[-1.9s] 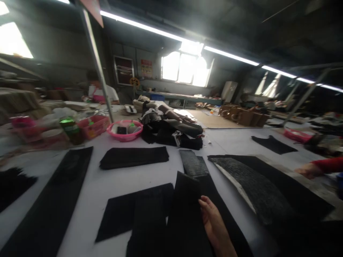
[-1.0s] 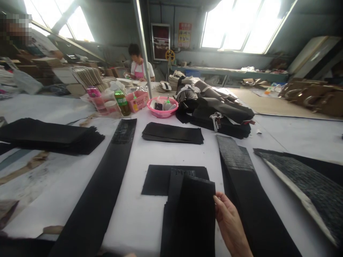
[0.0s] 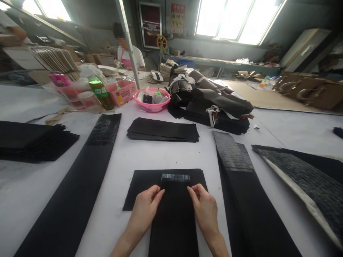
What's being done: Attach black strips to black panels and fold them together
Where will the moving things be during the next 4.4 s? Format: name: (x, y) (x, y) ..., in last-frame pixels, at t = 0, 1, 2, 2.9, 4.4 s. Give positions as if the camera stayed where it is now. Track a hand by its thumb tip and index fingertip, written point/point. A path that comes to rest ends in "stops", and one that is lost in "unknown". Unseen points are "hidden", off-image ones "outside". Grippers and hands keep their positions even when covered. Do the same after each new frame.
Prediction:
black fabric strip: (174, 223) (174, 213) (174, 212) (175, 214) (175, 215)

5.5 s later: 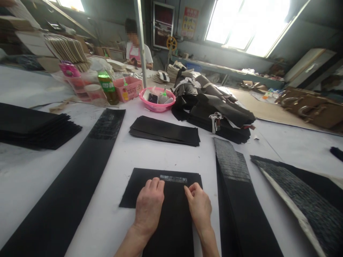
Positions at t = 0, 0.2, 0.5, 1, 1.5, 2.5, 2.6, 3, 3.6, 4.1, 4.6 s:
left hand: (159, 188)/(163, 184) (165, 191)/(174, 183) (164, 191)/(174, 181) (162, 191)/(172, 182) (167, 184)/(169, 186) (168, 182)/(170, 181) (168, 181)/(170, 182) (167, 184)/(173, 180) (167, 184)/(173, 180) (167, 185)/(175, 179) (168, 186)/(178, 179)
right hand: (188, 186)/(189, 194) (188, 186)/(189, 194) (190, 185)/(191, 191) (187, 187)/(185, 189) (179, 181)/(177, 178) (178, 182)/(176, 181) (177, 182)/(176, 182) (176, 181)/(176, 184) (177, 182)/(177, 185) (180, 182)/(178, 185) (183, 184)/(180, 185)

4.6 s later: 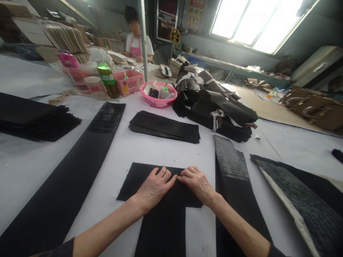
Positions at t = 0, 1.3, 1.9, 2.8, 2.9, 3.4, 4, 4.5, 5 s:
black fabric strip: (166, 220) (164, 222) (165, 221) (166, 212) (166, 212) (165, 213) (166, 213) (166, 212) (166, 215)
left hand: (167, 181)/(177, 175) (169, 183)/(179, 177) (162, 177)/(163, 177) (158, 177)/(162, 178) (157, 176)/(162, 178) (156, 177)/(163, 176) (156, 178)/(164, 174) (153, 179)/(160, 175) (149, 179)/(160, 175)
right hand: (182, 180)/(178, 182) (195, 182)/(186, 183) (177, 181)/(169, 175) (178, 180)/(166, 174) (178, 179)/(166, 175) (178, 179)/(165, 174) (176, 180)/(165, 174) (179, 181)/(169, 177) (190, 187)/(185, 186)

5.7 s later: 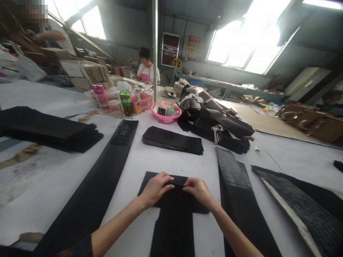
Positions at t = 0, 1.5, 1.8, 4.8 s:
black fabric strip: (175, 223) (180, 241) (183, 242) (236, 193)
left hand: (173, 185)/(175, 181) (179, 199)/(181, 203) (170, 191)/(170, 194) (172, 195)/(175, 192)
right hand: (185, 188)/(185, 189) (192, 199)/(189, 204) (198, 201)/(195, 208) unknown

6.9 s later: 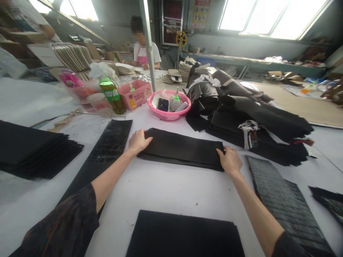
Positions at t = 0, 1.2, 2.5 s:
black fabric strip: (181, 148) (192, 151) (192, 151)
left hand: (152, 138)/(146, 133) (149, 170)/(151, 159) outside
right hand: (219, 149)/(223, 149) (177, 155)/(170, 149) outside

